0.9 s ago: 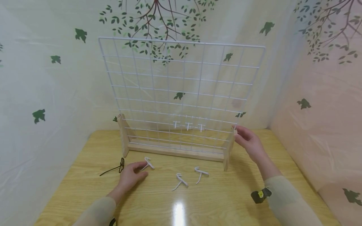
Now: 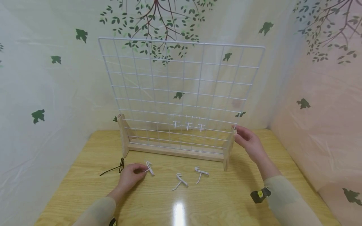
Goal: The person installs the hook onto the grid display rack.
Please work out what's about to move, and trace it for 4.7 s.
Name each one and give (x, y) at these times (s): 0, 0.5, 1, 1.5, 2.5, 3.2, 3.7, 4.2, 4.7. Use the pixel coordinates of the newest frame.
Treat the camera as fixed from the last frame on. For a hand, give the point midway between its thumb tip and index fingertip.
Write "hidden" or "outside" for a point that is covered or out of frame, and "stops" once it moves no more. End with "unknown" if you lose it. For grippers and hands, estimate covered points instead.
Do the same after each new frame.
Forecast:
white wire hook: (149, 168) (149, 170) (149, 171) (143, 161) (152, 133) (157, 120) (159, 116) (160, 118) (162, 121)

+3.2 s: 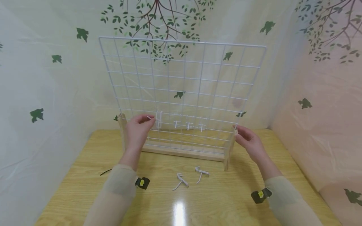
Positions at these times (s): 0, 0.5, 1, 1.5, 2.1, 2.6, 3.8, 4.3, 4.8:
left hand: (154, 118) (157, 114) (160, 117) (164, 122) (167, 136) (172, 150) (176, 176) (178, 180) (178, 181)

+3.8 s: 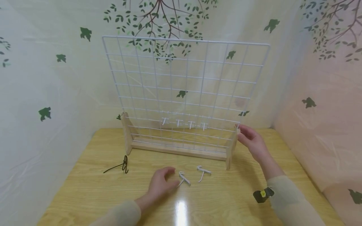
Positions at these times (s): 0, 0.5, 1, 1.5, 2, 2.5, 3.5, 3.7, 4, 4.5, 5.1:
white wire hook: (184, 179) (184, 179) (184, 179) (184, 179) (184, 179) (185, 182) (184, 181) (183, 181) (181, 179) (173, 175) (154, 146)
left hand: (178, 176) (179, 179) (179, 180) (180, 180) (179, 182) (178, 183) (177, 180) (176, 180) (175, 177) (170, 168) (149, 143)

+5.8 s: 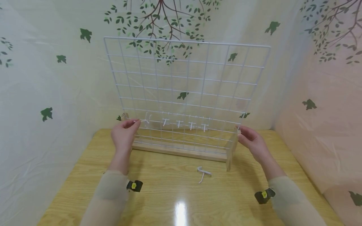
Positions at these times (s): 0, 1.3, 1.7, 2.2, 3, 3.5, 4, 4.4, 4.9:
white wire hook: (146, 121) (150, 114) (151, 118) (152, 120) stops
left hand: (139, 121) (146, 115) (150, 119) (153, 122) (163, 135) (179, 148) (192, 163) (200, 171) (202, 175)

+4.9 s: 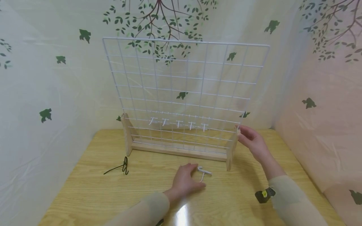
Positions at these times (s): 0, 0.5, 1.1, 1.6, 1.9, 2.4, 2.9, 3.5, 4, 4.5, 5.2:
white wire hook: (204, 172) (204, 172) (204, 172) (203, 171) (204, 171) (204, 171) (204, 172) (204, 172) (199, 171) (190, 161) (166, 146)
left hand: (201, 175) (201, 175) (199, 174) (198, 174) (200, 174) (202, 175) (201, 175) (200, 173) (195, 168) (186, 159) (161, 144)

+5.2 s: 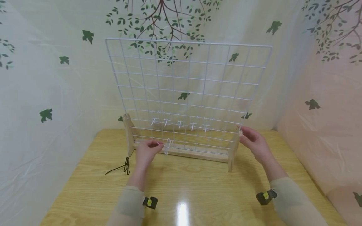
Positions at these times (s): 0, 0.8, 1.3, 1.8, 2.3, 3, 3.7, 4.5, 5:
white wire hook: (167, 147) (142, 128) (138, 118) (140, 113) (141, 117) stops
left hand: (163, 145) (137, 128) (133, 117) (136, 112) (140, 118) (139, 132) (126, 145) (116, 157) (118, 162)

